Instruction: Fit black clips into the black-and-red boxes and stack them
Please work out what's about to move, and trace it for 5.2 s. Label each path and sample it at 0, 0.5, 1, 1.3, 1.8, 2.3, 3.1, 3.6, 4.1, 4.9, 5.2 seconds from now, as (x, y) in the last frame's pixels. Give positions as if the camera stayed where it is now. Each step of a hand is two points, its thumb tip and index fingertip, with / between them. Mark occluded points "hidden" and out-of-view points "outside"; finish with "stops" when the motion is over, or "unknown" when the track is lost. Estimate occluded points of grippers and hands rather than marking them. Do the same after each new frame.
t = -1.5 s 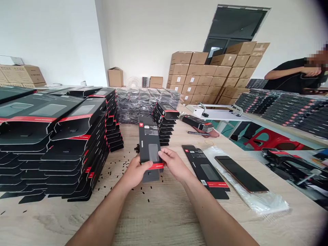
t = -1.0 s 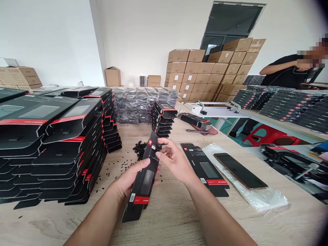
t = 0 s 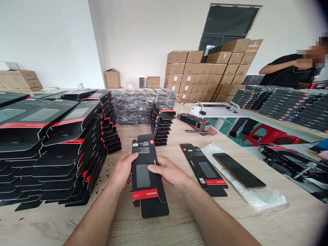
black-and-red box: (146, 175) (147, 188) (140, 198) (141, 200) (140, 197) (141, 154) (162, 102) stops
black-and-red box: (204, 168) (204, 168) (204, 168) (204, 168) (204, 168) (204, 168) (204, 168) (204, 168) (200, 166) (138, 135) (138, 134)
left hand: (139, 153)/(143, 154) (145, 155)/(142, 147) (148, 162)/(150, 155) (150, 166)/(152, 154) (145, 160)/(148, 150) (125, 145)/(119, 143) (128, 148)/(119, 141) (127, 148)/(119, 141) (135, 152)/(132, 149) (144, 157)/(147, 154) (140, 159)/(140, 154)
right hand: (148, 166)/(144, 166) (152, 156)/(150, 152) (157, 153)/(156, 155) (157, 154)/(156, 158) (158, 151)/(149, 153) (147, 173)/(147, 147) (155, 103)/(166, 99) (168, 95)/(174, 99) (197, 166)/(210, 166) (154, 144)/(151, 148) (151, 154)/(146, 154)

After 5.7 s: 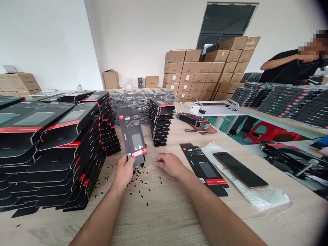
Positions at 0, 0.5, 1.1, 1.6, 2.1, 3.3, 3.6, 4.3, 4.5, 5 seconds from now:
black-and-red box: (133, 137) (133, 135) (144, 133) (145, 149) (143, 179) (144, 185) (149, 190) (142, 206) (143, 205) (141, 202)
left hand: (136, 155)/(138, 154) (143, 157)/(143, 154) (145, 158)/(148, 160) (147, 161)/(151, 158) (143, 157)/(157, 165) (141, 155)/(136, 148) (142, 155)/(141, 150) (150, 165)/(151, 163) (150, 166)/(150, 155) (146, 161)/(147, 154)
right hand: (158, 164)/(159, 165) (161, 161)/(159, 162) (149, 159)/(147, 158) (154, 153)/(151, 157) (154, 156)/(154, 145) (150, 158)/(149, 150) (151, 160)/(148, 149) (157, 152)/(157, 159) (155, 157)/(156, 160) (154, 154)/(151, 161)

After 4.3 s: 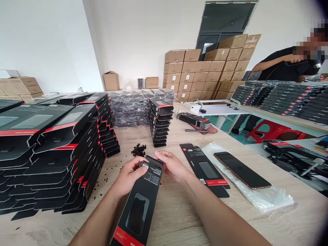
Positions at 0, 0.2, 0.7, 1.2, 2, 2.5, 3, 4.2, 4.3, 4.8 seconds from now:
black-and-red box: (139, 207) (140, 206) (139, 204) (138, 157) (177, 127) (172, 137) stops
black-and-red box: (205, 169) (205, 169) (205, 169) (205, 169) (205, 169) (203, 171) (214, 147) (134, 138) (137, 137) (135, 135)
left hand: (148, 166)/(149, 164) (148, 167)/(147, 156) (144, 162)/(145, 155) (123, 148)/(119, 146) (136, 156)/(130, 143) (137, 158)/(136, 145) (142, 159)/(147, 159) (137, 162)/(139, 156) (138, 162)/(139, 157) (137, 158)/(138, 155)
right hand: (155, 153)/(155, 159) (153, 158)/(154, 161) (151, 154)/(149, 162) (142, 174)/(145, 145) (175, 135)/(181, 129) (203, 168)/(216, 167) (224, 145)/(218, 154) (155, 163)/(158, 165) (156, 161)/(160, 166) (162, 162)/(161, 164)

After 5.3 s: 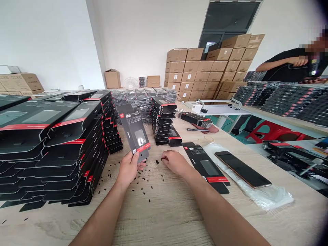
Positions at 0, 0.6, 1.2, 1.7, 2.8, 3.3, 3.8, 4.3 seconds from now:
black-and-red box: (134, 131) (148, 130) (150, 153) (143, 183) (144, 172) (141, 187) (141, 196) (143, 199)
left hand: (140, 150)/(142, 151) (149, 156)/(153, 156) (149, 158)/(153, 159) (146, 156)/(158, 163) (140, 151)/(138, 148) (143, 154)/(142, 148) (151, 163)/(153, 155) (150, 165)/(151, 151)
right hand: (165, 160)/(163, 161) (152, 157)/(150, 160) (156, 151)/(153, 153) (157, 154)/(156, 147) (149, 158)/(148, 152) (153, 155)/(150, 152) (160, 149)/(160, 154) (157, 153)/(159, 156)

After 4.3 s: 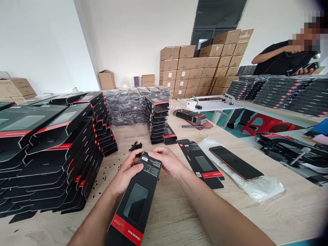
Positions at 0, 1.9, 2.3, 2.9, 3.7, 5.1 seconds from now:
black-and-red box: (137, 200) (170, 129) stops
black-and-red box: (201, 163) (196, 163) (207, 141) (125, 135) (129, 140) (125, 134)
left hand: (143, 164)/(145, 151) (137, 155)/(133, 143) (142, 157)/(149, 157) (140, 160)/(140, 155) (138, 162)/(138, 155) (137, 154)/(137, 153)
right hand: (150, 152)/(152, 155) (192, 160)/(206, 159) (213, 138)/(208, 145) (151, 158)/(152, 161) (158, 159)/(156, 161) (180, 155)/(179, 152)

